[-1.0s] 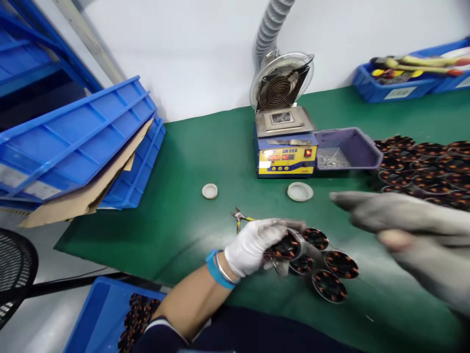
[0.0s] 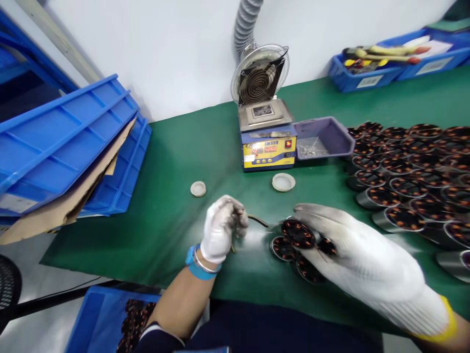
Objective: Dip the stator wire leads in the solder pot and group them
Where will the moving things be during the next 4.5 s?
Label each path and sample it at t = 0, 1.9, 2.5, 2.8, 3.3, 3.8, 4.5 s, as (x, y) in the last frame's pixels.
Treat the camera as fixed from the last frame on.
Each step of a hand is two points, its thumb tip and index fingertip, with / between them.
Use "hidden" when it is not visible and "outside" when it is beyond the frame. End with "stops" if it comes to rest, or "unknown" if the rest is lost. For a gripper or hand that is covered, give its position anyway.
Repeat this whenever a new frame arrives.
copper-wound stator with metal ring: (298, 234) (303, 156) (279, 80) (271, 86) (305, 130) (355, 194) (330, 236)
copper-wound stator with metal ring: (457, 263) (457, 263) (457, 263) (457, 263) (457, 263) outside outside
left hand: (252, 208)/(246, 217) (270, 215)/(266, 212) (284, 228)/(273, 214) (283, 227)/(272, 215) (280, 225)/(271, 214) (271, 220)/(269, 212) (271, 219)/(266, 211)
right hand: (306, 237)/(290, 220) (303, 158)/(293, 158) (262, 97)/(280, 84) (249, 98)/(276, 90) unknown

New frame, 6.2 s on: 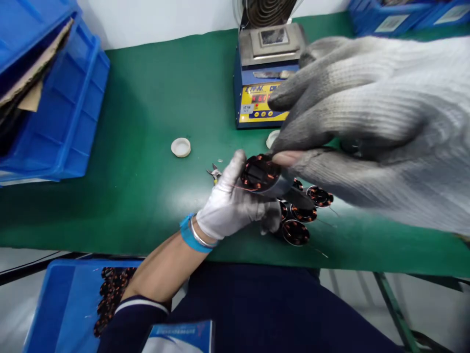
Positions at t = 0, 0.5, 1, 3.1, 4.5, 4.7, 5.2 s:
copper-wound stator with metal ring: hidden hidden (352, 171) outside (349, 114) (326, 166) (310, 179)
yellow-handled wire cutters: (216, 175) (216, 175) (216, 175) (216, 175) (215, 171) (223, 168) (223, 168)
left hand: (257, 146)/(279, 176) (283, 166)/(283, 187) (279, 175)/(257, 194) (281, 189)/(274, 181) (255, 192)/(245, 192) (249, 187)/(234, 191) (247, 174)/(243, 180)

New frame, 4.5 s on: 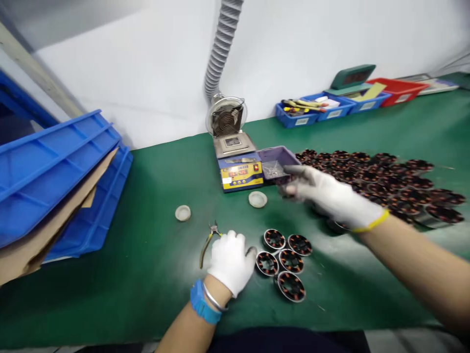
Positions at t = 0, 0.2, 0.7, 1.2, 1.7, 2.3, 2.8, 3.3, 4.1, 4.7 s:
copper-wound stator with metal ring: (289, 187) (297, 221) (287, 233) stops
copper-wound stator with metal ring: (335, 225) (335, 225) (360, 219) (267, 246) (253, 240) (243, 261) (243, 260) (260, 258) (278, 239) (284, 209)
left hand: (250, 248)/(243, 250) (244, 244)/(234, 250) (240, 233)/(238, 237) (241, 223)/(265, 250) (234, 223)/(250, 233) (223, 218)/(235, 241) (235, 227)/(280, 253) (265, 245)/(267, 243) (255, 234)/(246, 250) (235, 225)/(234, 237)
right hand: (285, 185)/(281, 172) (288, 223)/(287, 211) (345, 226)/(334, 209) (266, 255)/(255, 222) (270, 235)/(267, 241) (262, 238)/(256, 243) (289, 238)/(268, 212) (277, 256)/(260, 239) (273, 243)/(263, 224) (277, 213)/(279, 198)

